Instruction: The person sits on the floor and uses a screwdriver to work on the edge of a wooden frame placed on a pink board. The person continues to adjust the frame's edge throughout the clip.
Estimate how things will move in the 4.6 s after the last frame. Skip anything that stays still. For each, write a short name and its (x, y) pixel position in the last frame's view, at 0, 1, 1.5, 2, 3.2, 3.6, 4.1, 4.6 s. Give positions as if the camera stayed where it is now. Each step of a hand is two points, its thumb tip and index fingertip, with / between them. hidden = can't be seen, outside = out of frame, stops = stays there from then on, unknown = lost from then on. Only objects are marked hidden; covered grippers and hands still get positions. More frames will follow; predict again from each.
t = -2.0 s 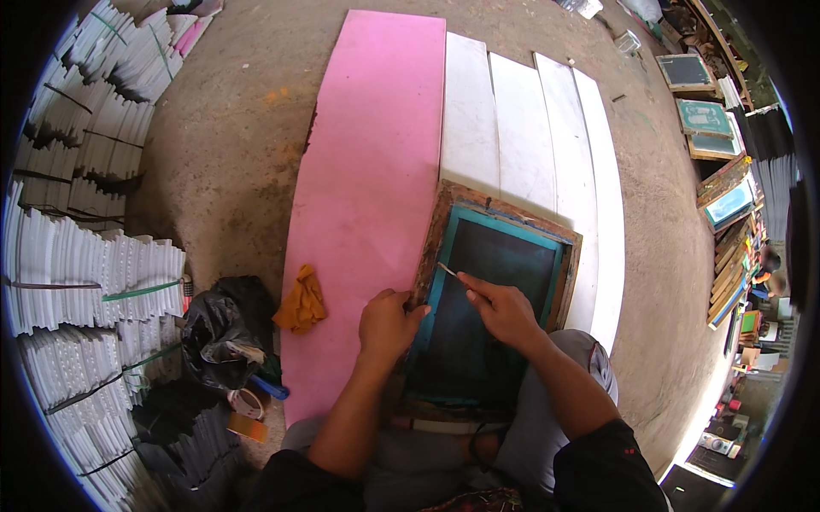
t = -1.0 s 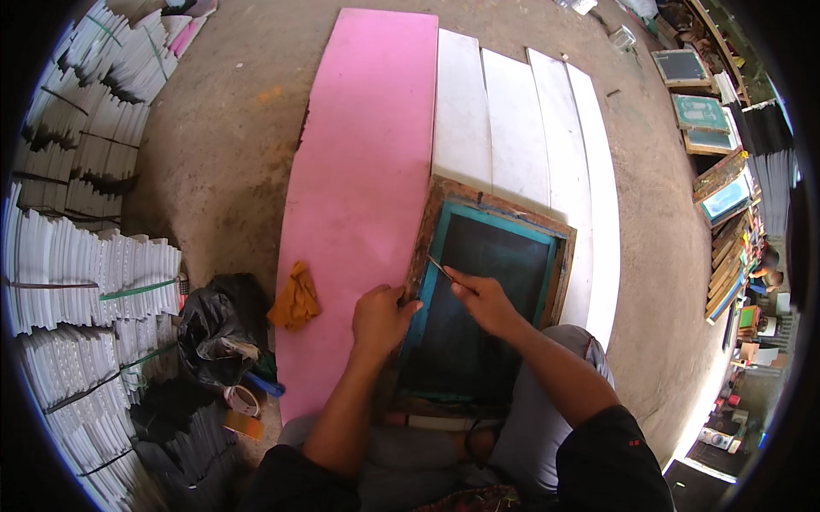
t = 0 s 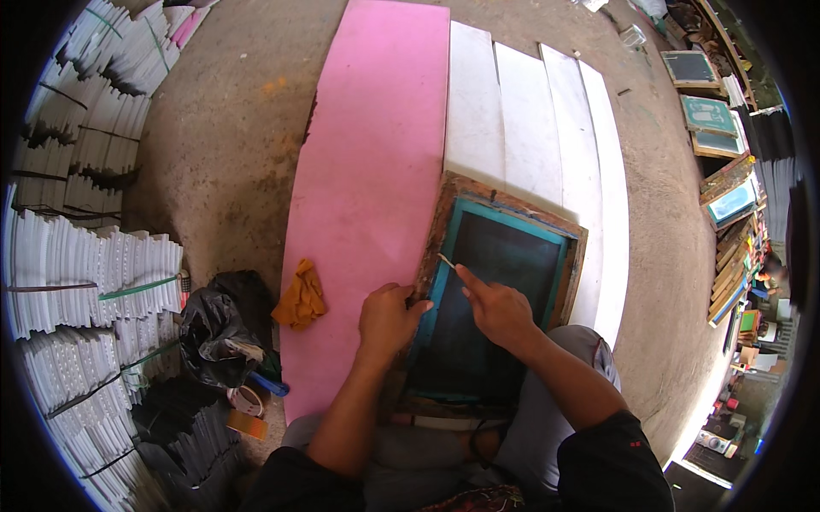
right hand: (467, 295)/(460, 267) (465, 280)/(456, 257) (470, 272)/(455, 263) (473, 292)/(462, 272) (463, 294)/(454, 273) stops

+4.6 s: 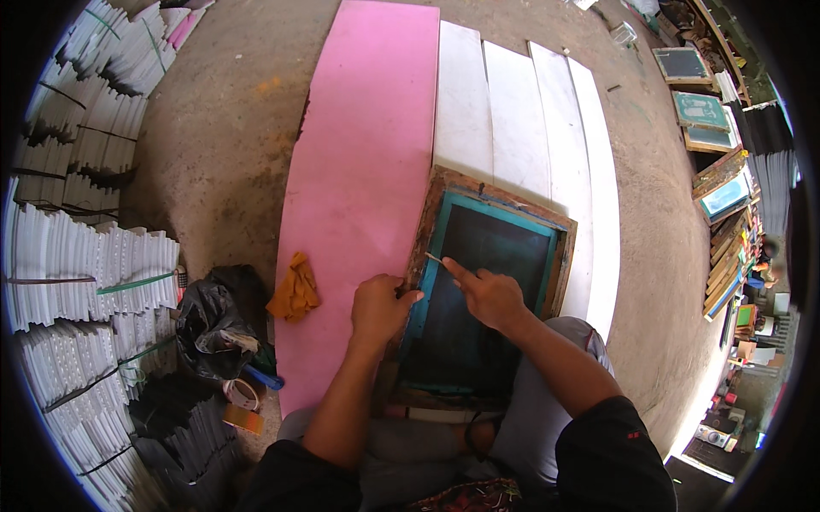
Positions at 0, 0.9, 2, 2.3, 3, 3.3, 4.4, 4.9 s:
right hand: (457, 285)/(448, 263) (459, 266)/(443, 263) (459, 295)/(451, 273) (459, 296)/(452, 273) (454, 298)/(444, 271) (452, 291)/(443, 270) (453, 300)/(446, 274) (450, 292)/(445, 270)

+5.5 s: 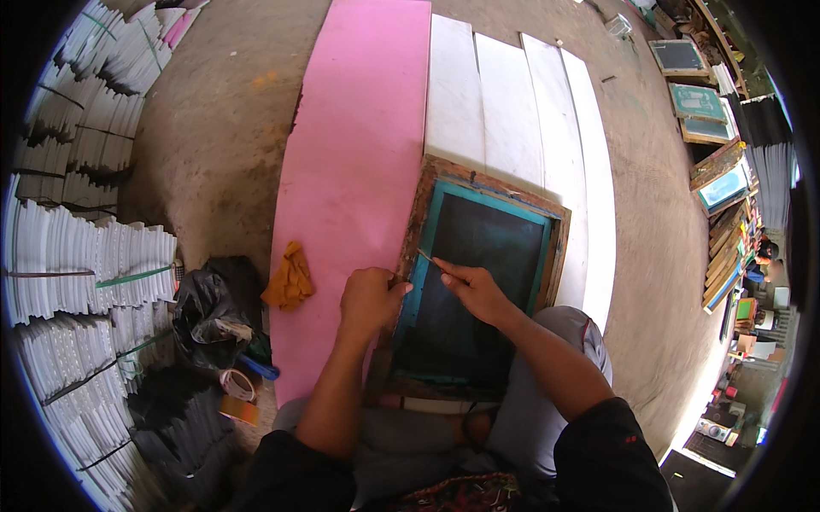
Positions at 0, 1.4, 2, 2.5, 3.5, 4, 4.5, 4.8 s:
right hand: (442, 278)/(434, 257) (449, 268)/(433, 265) (448, 288)/(440, 263) (448, 295)/(436, 267) (441, 288)/(436, 266) (446, 295)/(434, 273) stops

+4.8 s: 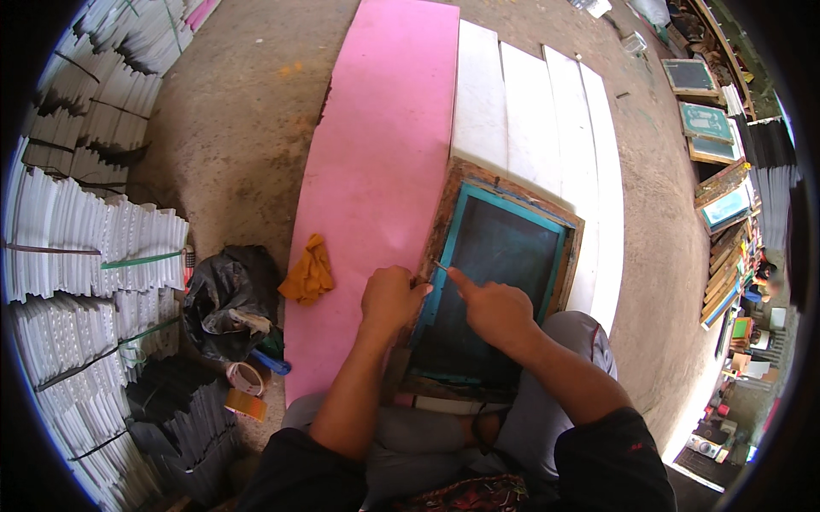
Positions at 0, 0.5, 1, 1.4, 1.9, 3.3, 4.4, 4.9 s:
left hand: (428, 288)/(409, 290) (427, 288)/(408, 288) (425, 289)/(406, 288) (429, 278)/(410, 275) (423, 314)/(402, 301) (408, 320)/(383, 306) (415, 323)/(393, 310) (414, 323)/(392, 312)
right hand: (465, 297)/(453, 272) (457, 294)/(448, 267) (455, 289)/(447, 269) (453, 288)/(449, 268) (442, 289)/(443, 263) (449, 286)/(437, 263) (459, 293)/(448, 268) (459, 292)/(451, 269)

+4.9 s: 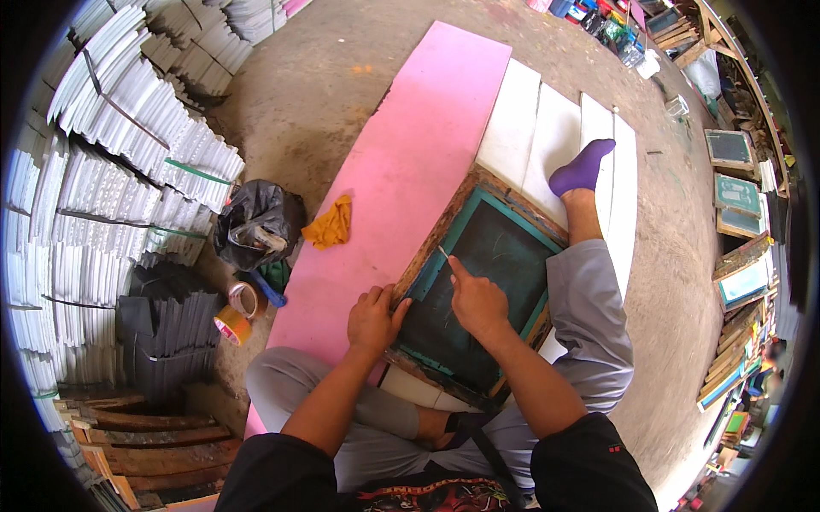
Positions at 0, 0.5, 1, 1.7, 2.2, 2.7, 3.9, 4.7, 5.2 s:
right hand: (454, 281)/(452, 260) (451, 280)/(449, 258) (454, 275)/(450, 251) (456, 271)/(451, 250) (458, 263)/(450, 251) (455, 281)/(450, 260) (451, 283)/(448, 262) (446, 284)/(443, 262) (446, 276)/(442, 258)

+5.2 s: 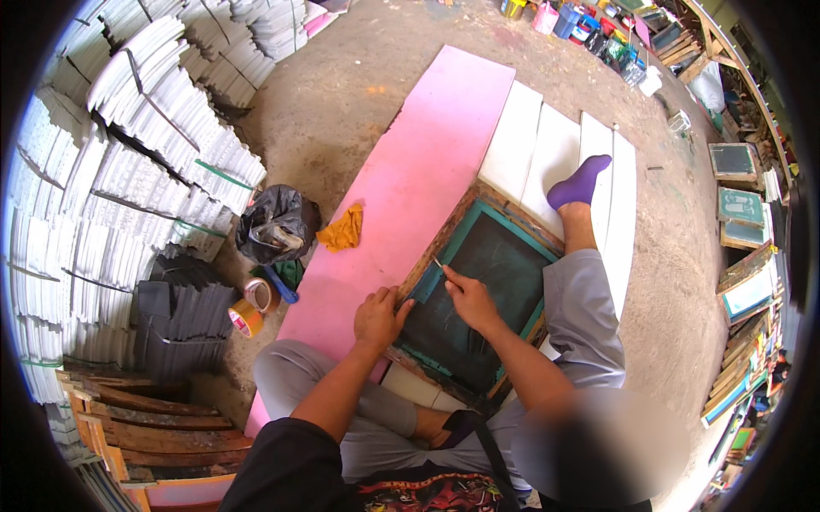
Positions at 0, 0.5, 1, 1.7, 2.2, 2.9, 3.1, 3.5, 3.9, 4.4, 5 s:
right hand: (447, 283)/(445, 266) (454, 284)/(450, 266) (452, 289)/(449, 264) (450, 292)/(449, 272) (452, 289)/(449, 270) (454, 273)/(448, 261) (455, 276)/(447, 265) (451, 291)/(449, 272) (450, 294)/(449, 273) stops

